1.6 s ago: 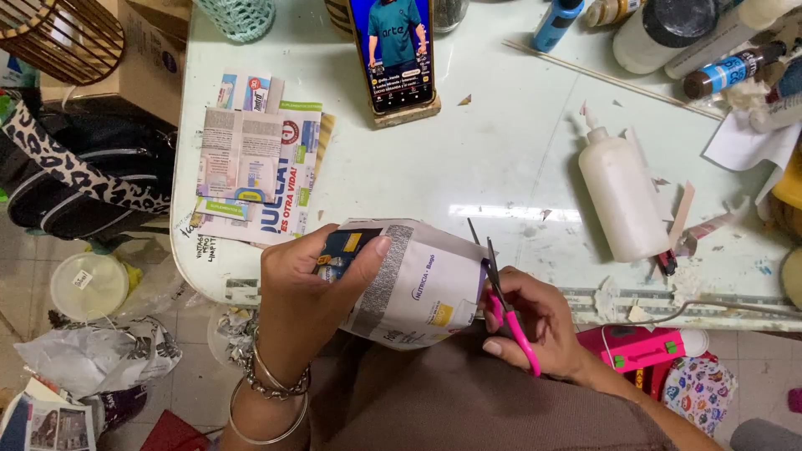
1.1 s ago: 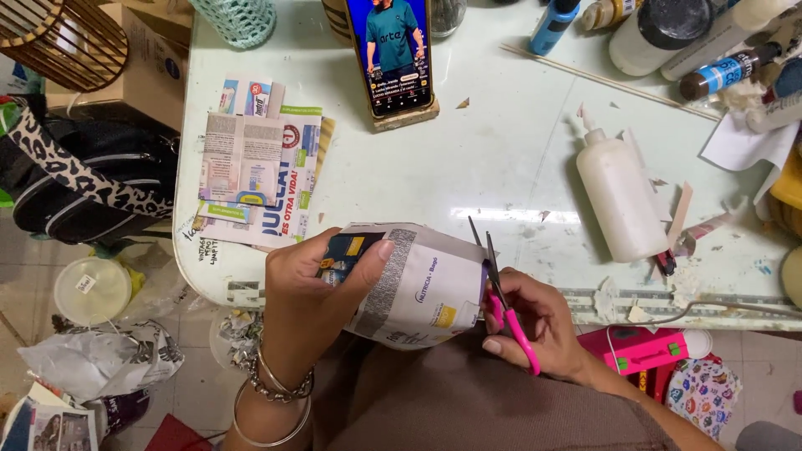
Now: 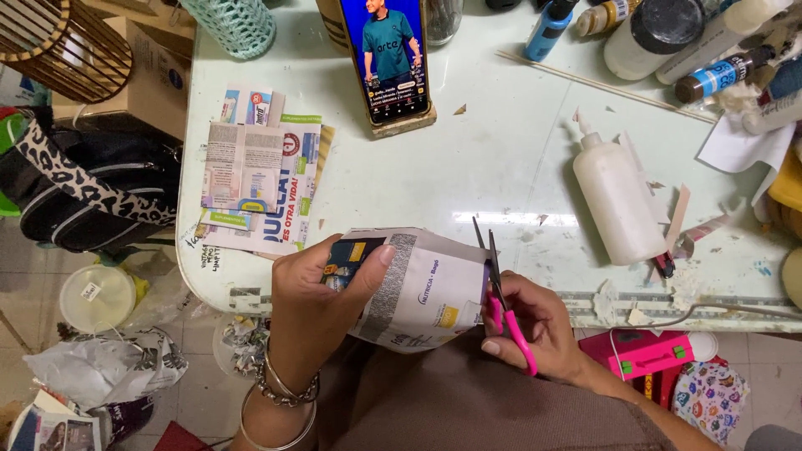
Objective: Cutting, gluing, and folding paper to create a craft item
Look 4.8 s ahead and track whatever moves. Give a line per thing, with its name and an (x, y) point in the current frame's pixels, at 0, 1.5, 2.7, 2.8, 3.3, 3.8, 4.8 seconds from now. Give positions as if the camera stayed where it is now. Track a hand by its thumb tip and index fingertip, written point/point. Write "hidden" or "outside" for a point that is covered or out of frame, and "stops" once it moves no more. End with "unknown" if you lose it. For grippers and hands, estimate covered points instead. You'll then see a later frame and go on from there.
folded Fortisip flyer paper: (406, 289) (429, 275) (435, 272) (435, 271) (437, 270) (429, 275) (399, 293)
pink-handled scissors: (499, 294) (555, 237) (550, 232) (549, 232) (551, 232) (544, 236) (543, 265)
left hand: (388, 252)/(376, 264) (391, 262)/(370, 228) (386, 246)/(380, 222) (384, 242)/(382, 221) (378, 249)/(389, 232) (397, 264)/(390, 240) (390, 267)/(390, 232)
right hand: (484, 344)/(482, 304) (498, 278)/(530, 241) (499, 284)/(521, 242) (499, 282)/(522, 242) (500, 281)/(524, 243) (498, 287)/(520, 245) (575, 282)/(557, 247)

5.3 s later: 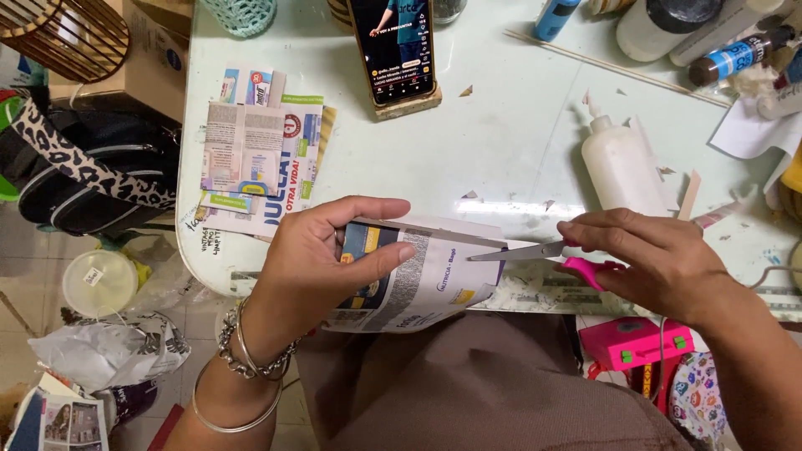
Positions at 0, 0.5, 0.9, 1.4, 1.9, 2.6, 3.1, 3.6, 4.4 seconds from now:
folded Fortisip flyer paper: (414, 277) (416, 281) (421, 280) (432, 282) (439, 282) (451, 280) (462, 282) (477, 284) (493, 287)
left hand: (407, 253)/(408, 216) (412, 255)/(411, 218) (416, 255)/(415, 218) (430, 258)/(435, 223) (438, 261)/(442, 226) (454, 261)/(457, 228) (459, 261)/(464, 225) (472, 265)/(476, 228) (493, 276)/(494, 232)
right hand: (584, 264)/(568, 233) (585, 261)/(570, 232) (587, 263)/(574, 236) (581, 261)/(565, 236) (575, 267)/(563, 238) (575, 257)/(563, 237) (569, 263)/(557, 237) stops

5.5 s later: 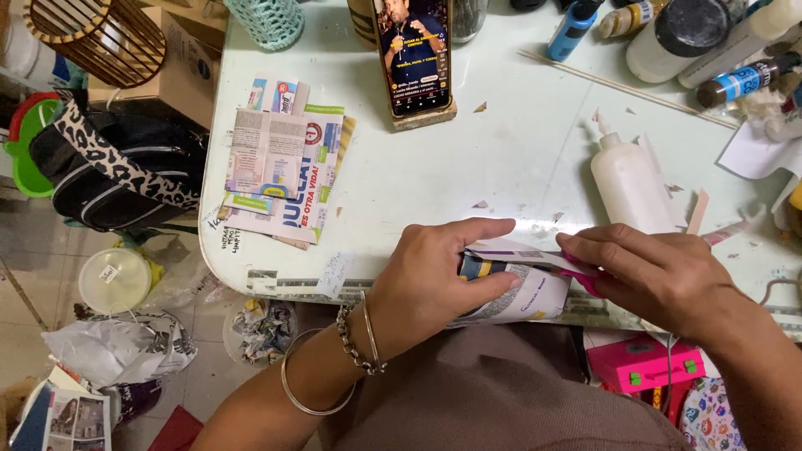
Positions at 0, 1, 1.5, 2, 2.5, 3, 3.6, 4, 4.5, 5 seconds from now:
folded Fortisip flyer paper: (514, 288) (504, 284) (464, 301) (425, 258) (457, 259) (434, 223) (439, 195) (444, 200) (440, 200) (449, 210)
pink-handled scissors: (559, 263) (721, 154) (688, 183) (698, 179) (692, 185) stops
white glue bottle: (630, 187) (630, 187) (630, 187) (630, 187) (630, 187) (615, 182) (674, 181) (646, 228) (602, 251) (670, 172)
thin paper strip: (514, 248) (660, 126) stops
left hand: (516, 278)/(513, 231) (483, 250)/(495, 236) (495, 261)/(525, 227) (475, 286)/(495, 249) (470, 310)/(492, 306) (472, 305)/(477, 259) (471, 285)/(450, 237) (495, 296)/(478, 234) (487, 272)/(486, 242) (446, 188)/(440, 187)
right hand: (579, 269)/(567, 240) (690, 199)/(729, 210) (700, 219)/(701, 221) (689, 227)/(693, 210) (629, 231)/(648, 179) (614, 240)/(639, 185) (697, 223)/(743, 194) (731, 262)/(746, 227) (668, 277)/(690, 241) (721, 190)/(701, 166)

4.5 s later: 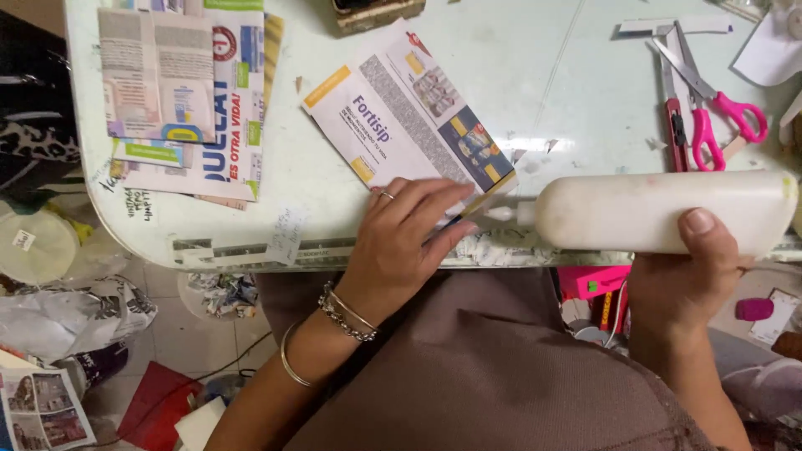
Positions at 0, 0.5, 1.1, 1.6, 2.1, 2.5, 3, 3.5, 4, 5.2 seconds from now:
folded Fortisip flyer paper: (407, 132) (421, 144) (421, 144) (421, 144) (421, 144) (421, 144) (421, 144) (404, 136) (409, 137) (402, 134)
white glue bottle: (658, 213) (709, 105) (646, 32) (636, 32) (637, 35) (633, 28) (655, 186) (585, 299) (580, 301) (672, 267)
left hand: (475, 226)/(472, 188) (419, 121)/(411, 119) outside outside outside outside (404, 200)/(408, 169) (427, 240)/(416, 204) (433, 249)/(418, 208) (429, 243)/(417, 206)
right hand: (694, 220)/(713, 170) (792, 106)/(750, 71) (729, 4)/(676, 8) outside/(670, 12) outside/(663, 14) outside (692, 181)/(712, 154) (583, 319)/(594, 273) (579, 327)/(611, 276) (686, 334)/(705, 308)

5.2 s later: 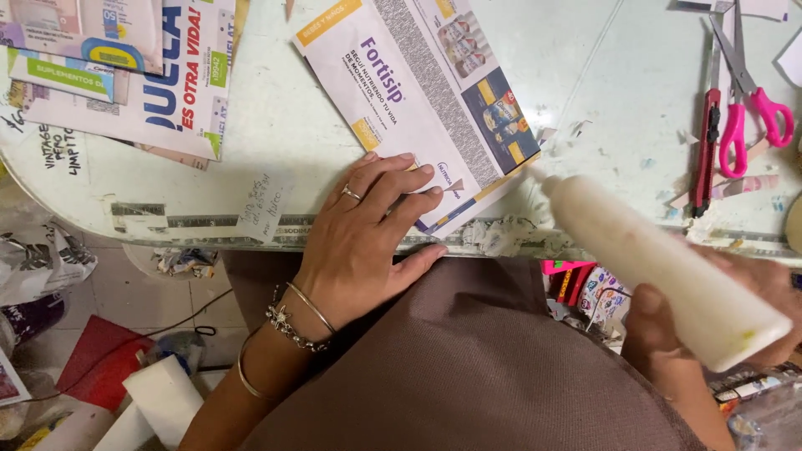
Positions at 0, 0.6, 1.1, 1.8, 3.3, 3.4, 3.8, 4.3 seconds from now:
folded Fortisip flyer paper: (420, 106) (436, 116) (440, 108) (428, 108) (423, 110) (423, 110) (424, 107) (426, 102)
white glue bottle: (658, 267) (631, 259) (630, 259) (674, 230) (594, 264) (592, 263) (606, 265) (576, 288)
left hand: (444, 242)/(437, 200) (453, 257)/(446, 207) (456, 255)/(448, 209) (448, 253)/(441, 200) (419, 240)/(437, 205) (418, 240)/(438, 205) (421, 240)/(439, 202) (430, 241)/(443, 203)
right hand: (661, 332)/(682, 308) (625, 280)/(636, 245) (624, 259)/(642, 234) (742, 253)/outside (618, 281)/(701, 261) (613, 278)/(696, 259) (636, 283)/(704, 263) (585, 290)/(653, 272)

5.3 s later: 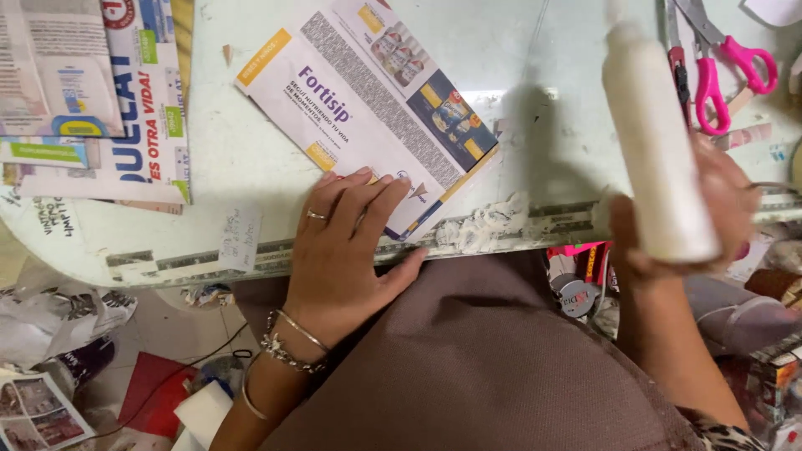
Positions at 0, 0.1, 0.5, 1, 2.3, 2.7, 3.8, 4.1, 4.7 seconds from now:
folded Fortisip flyer paper: (368, 113) (368, 114) (367, 112) (369, 115) (384, 115) (388, 111) (430, 114) (392, 106) (376, 109)
white glue bottle: (654, 148) (629, 113) (626, 76) stops
left hand: (426, 242)/(409, 183) (437, 246)/(414, 180) (436, 235)/(415, 217) (354, 261)/(355, 255) (418, 224)/(403, 205) (412, 219)/(401, 206) unknown
right hand: (661, 204)/(668, 196) (604, 166)/(653, 160) (669, 151)/(634, 140) (476, 228)/(505, 130) (455, 288)/(459, 241) (432, 281)/(429, 225) (467, 269)/(463, 213) (440, 263)/(438, 210) (449, 249)/(456, 178)

